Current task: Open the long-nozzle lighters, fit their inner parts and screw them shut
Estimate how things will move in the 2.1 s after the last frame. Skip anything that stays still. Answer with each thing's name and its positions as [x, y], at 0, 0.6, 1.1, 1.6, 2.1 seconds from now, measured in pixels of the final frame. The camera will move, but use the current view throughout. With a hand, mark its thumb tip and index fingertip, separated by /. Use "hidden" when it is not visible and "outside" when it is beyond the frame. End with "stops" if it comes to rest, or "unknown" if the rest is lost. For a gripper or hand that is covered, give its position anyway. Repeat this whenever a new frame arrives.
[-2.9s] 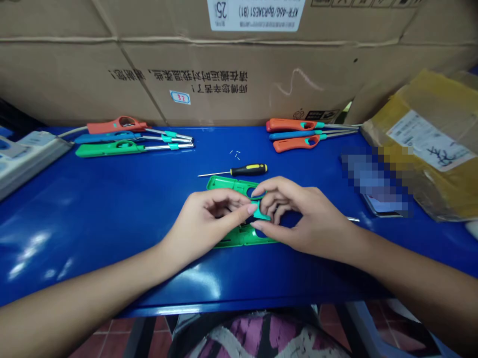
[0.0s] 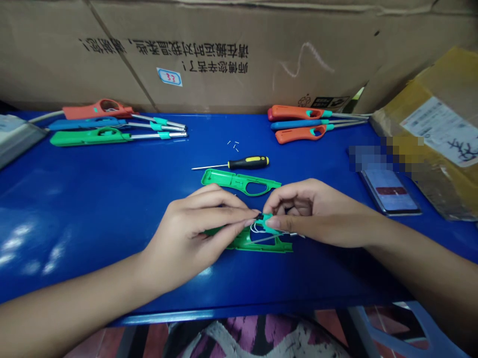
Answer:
green lighter casing half: [247, 242] [247, 242] [244, 239] [246, 227] [246, 227]
left hand: [247, 223]/[262, 219] [247, 225]/[262, 223] [236, 253]/[241, 212] [247, 238]/[249, 218] [249, 241]/[253, 217]
right hand: [263, 229]/[265, 225] [264, 238]/[264, 231] [269, 228]/[266, 221] [268, 222]/[268, 217] [265, 217]/[265, 216]

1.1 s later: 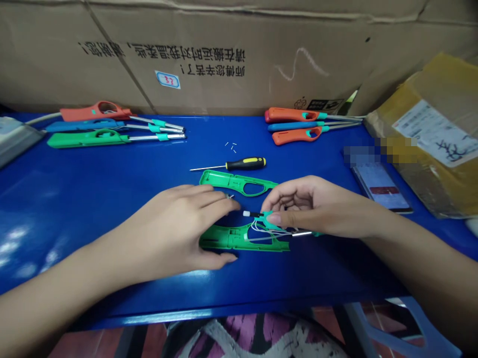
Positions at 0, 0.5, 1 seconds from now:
green lighter casing half: [242, 239] [244, 226] [243, 227]
left hand: [234, 252]/[239, 212] [245, 237]/[247, 218] [247, 240]/[251, 217]
right hand: [266, 227]/[263, 220] [265, 222]/[265, 217] [262, 217]/[262, 216]

